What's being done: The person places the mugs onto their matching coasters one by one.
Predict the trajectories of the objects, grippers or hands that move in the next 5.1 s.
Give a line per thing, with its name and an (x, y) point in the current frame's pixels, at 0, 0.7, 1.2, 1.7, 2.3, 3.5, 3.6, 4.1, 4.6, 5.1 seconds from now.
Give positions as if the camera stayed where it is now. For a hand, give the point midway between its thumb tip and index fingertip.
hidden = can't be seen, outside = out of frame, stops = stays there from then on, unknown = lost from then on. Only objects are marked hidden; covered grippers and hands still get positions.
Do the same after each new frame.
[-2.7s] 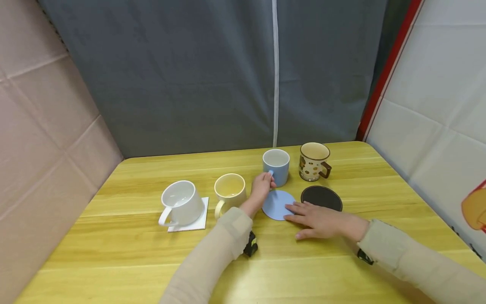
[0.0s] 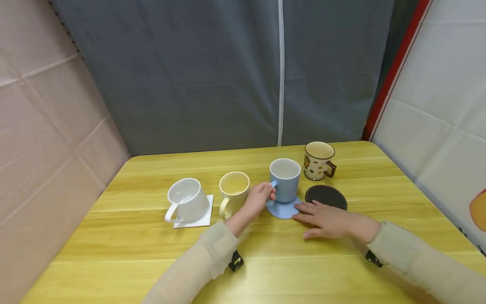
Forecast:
blue mug: (285, 179) (284, 184) (283, 187) stops
left hand: (274, 189) (272, 193) (272, 197) (275, 200) (276, 202) (273, 195) (274, 192) (313, 205) (337, 230) (335, 233)

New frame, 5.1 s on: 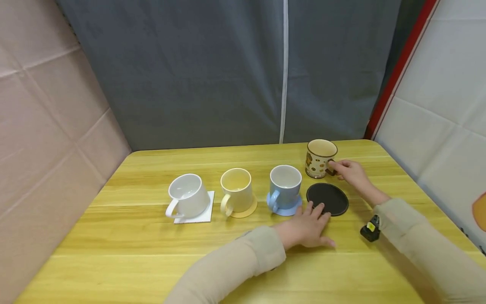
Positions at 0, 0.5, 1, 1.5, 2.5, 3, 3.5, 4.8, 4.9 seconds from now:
cream mug with brown pattern: (320, 159) (320, 158) (321, 159) (321, 159) (329, 165) (330, 168) (331, 173) (334, 182) (334, 182)
right hand: (332, 164) (330, 165) (332, 164) (333, 165) (346, 171) (348, 176) (349, 181) (354, 192) (355, 192)

